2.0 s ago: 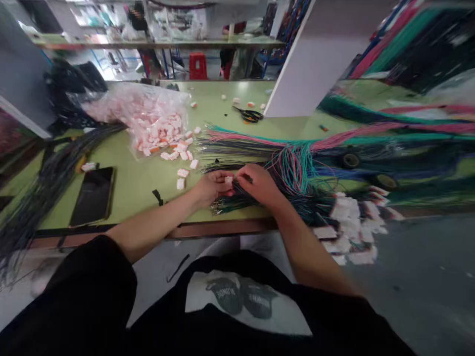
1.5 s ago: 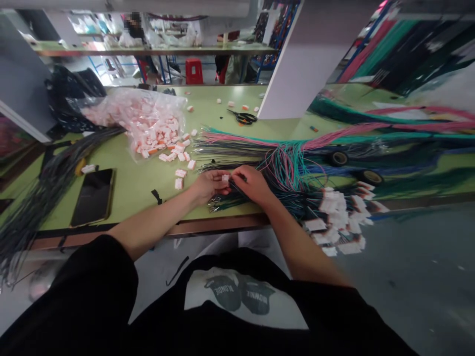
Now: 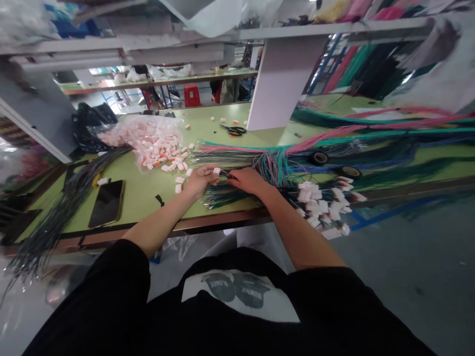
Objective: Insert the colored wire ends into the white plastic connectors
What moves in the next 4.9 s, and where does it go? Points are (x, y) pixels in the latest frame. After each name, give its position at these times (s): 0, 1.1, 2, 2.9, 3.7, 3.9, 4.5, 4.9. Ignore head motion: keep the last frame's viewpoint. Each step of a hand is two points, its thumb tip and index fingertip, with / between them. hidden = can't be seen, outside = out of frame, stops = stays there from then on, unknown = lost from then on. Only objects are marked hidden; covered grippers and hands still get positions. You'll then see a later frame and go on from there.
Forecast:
white connector with attached wires: (217, 171) (244, 148) (259, 150) (273, 153) (263, 150) (260, 148) (266, 147) (270, 147)
black tape roll: (350, 171) (350, 171) (350, 171) (350, 171) (344, 174) (345, 162) (264, 163) (265, 163)
left hand: (220, 175)/(218, 168) (254, 159)/(256, 166) (264, 164)/(258, 174) (262, 171)/(261, 171) (255, 166)/(255, 168) (255, 165)/(254, 166) (260, 167)/(257, 164) (262, 169)/(259, 166)
right hand: (228, 181)/(230, 180) (247, 170)/(243, 168) (284, 147)/(275, 147) (271, 151)/(270, 157) (341, 176)/(339, 176) (339, 165)/(335, 160) (269, 166)/(263, 163) (269, 166)/(262, 164)

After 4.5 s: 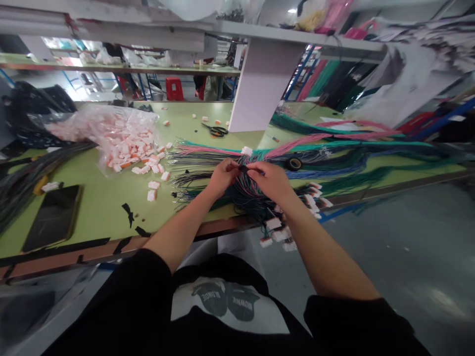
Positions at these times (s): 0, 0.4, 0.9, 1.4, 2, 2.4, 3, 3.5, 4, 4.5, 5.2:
white connector with attached wires: (246, 151) (250, 151) (250, 152) (239, 153) (248, 151) (252, 152) (241, 150) (232, 153) (235, 156) (241, 154) (257, 169)
black tape roll: (243, 168) (244, 167) hidden hidden (227, 158) (240, 167) hidden hidden hidden (340, 180) (330, 183)
left hand: (240, 171)/(237, 168) (242, 173)/(239, 170) (239, 168)/(238, 171) (240, 163)/(236, 168) (244, 168)/(238, 168) (247, 168)/(243, 168) (234, 165)/(240, 163) (234, 167)/(233, 173) (231, 168)/(229, 171) (239, 169)/(234, 166) (257, 212)/(261, 199)
right hand: (249, 171)/(243, 167) (249, 170)/(242, 168) (247, 170)/(242, 169) (243, 162)/(238, 168) (240, 161)/(238, 158) (243, 159)/(246, 160) (241, 166)/(235, 163) (239, 171)/(240, 176) (250, 184)/(239, 186) (331, 181)/(340, 171) (291, 170)/(282, 157)

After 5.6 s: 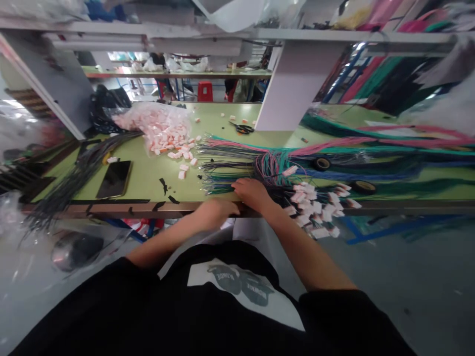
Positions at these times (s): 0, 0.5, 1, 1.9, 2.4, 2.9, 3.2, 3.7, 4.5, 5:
white plastic connector: hidden hidden hidden (208, 172) (219, 174) (220, 171) (220, 173) (220, 175) (220, 176) (218, 190)
dark green wire: hidden hidden hidden (228, 178) (231, 178) (229, 180) (229, 181) (228, 179) (226, 178) (232, 193)
left hand: (226, 211)/(238, 212) (240, 188)/(236, 172) (238, 190)/(233, 176) (210, 178)/(212, 169) (223, 182)/(226, 172) (222, 176)/(225, 168) (222, 178)/(225, 170) (224, 181)/(226, 173) (224, 183)/(226, 175) (217, 198)/(225, 192)
right hand: (237, 189)/(232, 188) (249, 178)/(250, 168) (255, 182)/(255, 172) (229, 179)/(226, 179) (232, 177)/(229, 180) (232, 178)/(229, 183) (231, 180)/(228, 184) (231, 180)/(229, 184) (229, 179)/(227, 182) (244, 181)/(243, 185)

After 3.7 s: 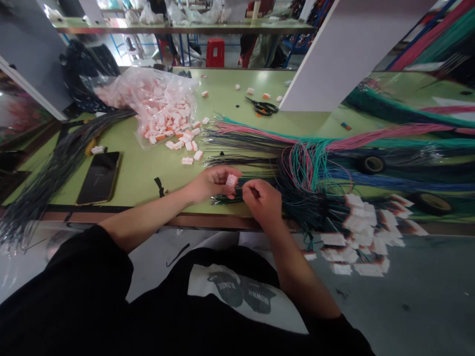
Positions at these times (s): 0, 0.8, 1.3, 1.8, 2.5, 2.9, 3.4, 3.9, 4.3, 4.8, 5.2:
white plastic connector: (232, 181) (232, 182) (228, 201) (226, 197) (228, 185) (229, 184) (229, 183) (230, 184) (230, 185) (228, 195) (229, 198)
dark green wire: (242, 186) (239, 184) (246, 207) (244, 204) hidden hidden hidden hidden hidden hidden hidden
dark blue wire: hidden hidden hidden (248, 185) (240, 191) (240, 189) (239, 188) (237, 189) (237, 189) (245, 205) hidden
left hand: (237, 191)/(239, 177) (237, 194)/(239, 179) (225, 214)/(236, 202) (229, 209)/(236, 198) (230, 197)/(237, 182) (230, 195)/(237, 180) (231, 196)/(237, 180) (234, 197)/(238, 181) (235, 198)/(237, 182) (230, 209)/(237, 196) (230, 212)/(237, 199)
right hand: (246, 187)/(242, 192) (244, 186)/(239, 188) (262, 185)/(260, 188) (256, 187)/(250, 184) (242, 192)/(238, 192) (243, 191)/(239, 195) (243, 191)/(239, 195) (240, 192)/(236, 195) (238, 191)/(236, 195) (257, 179)/(250, 180) (262, 175)/(258, 175)

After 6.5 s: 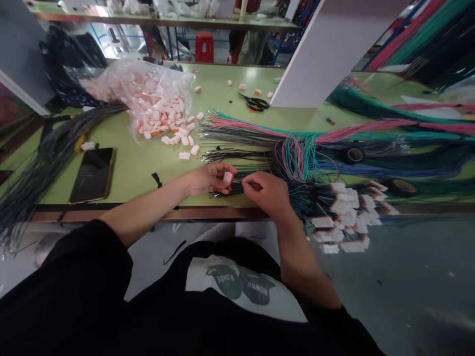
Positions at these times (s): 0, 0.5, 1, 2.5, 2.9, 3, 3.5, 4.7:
black wire: hidden hidden hidden (234, 154) (239, 173) (238, 175) (235, 175) hidden
right hand: (245, 183)/(242, 186) (244, 183)/(240, 187) (236, 183)/(232, 188) (236, 155)/(232, 155) (242, 175)/(239, 178) (241, 176)/(239, 179) (239, 177)/(235, 179) (253, 148)/(244, 149)

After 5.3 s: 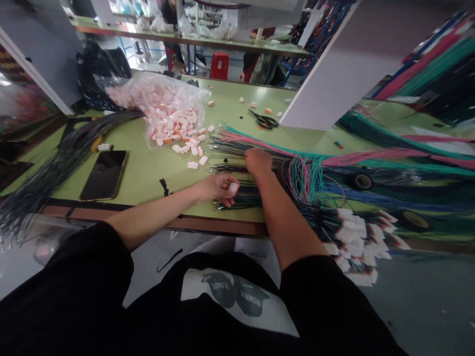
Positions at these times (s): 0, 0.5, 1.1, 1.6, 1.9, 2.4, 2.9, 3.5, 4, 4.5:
gray wire: (246, 153) (254, 147) (248, 179) (246, 184) (246, 185) (241, 184) (238, 185) (237, 187) hidden hidden
gray wire: hidden hidden hidden hidden hidden hidden hidden hidden (257, 146) (265, 141)
left hand: (240, 196)/(237, 186) (237, 193)/(236, 183) (231, 190)/(234, 178) (232, 191)/(234, 179) (233, 191)/(234, 179) (234, 189)/(234, 180) (234, 193)/(238, 184) (237, 196)/(239, 187) (237, 187)/(237, 177) (231, 189)/(242, 182)
right hand: (251, 155)/(247, 156) (257, 149)/(253, 147) (249, 180)/(245, 182) (249, 185)/(246, 187) (250, 186)/(247, 189) (245, 186)/(241, 189) (239, 187)/(236, 190) (238, 189)/(235, 195) (260, 149)/(256, 151) (266, 143)/(264, 139)

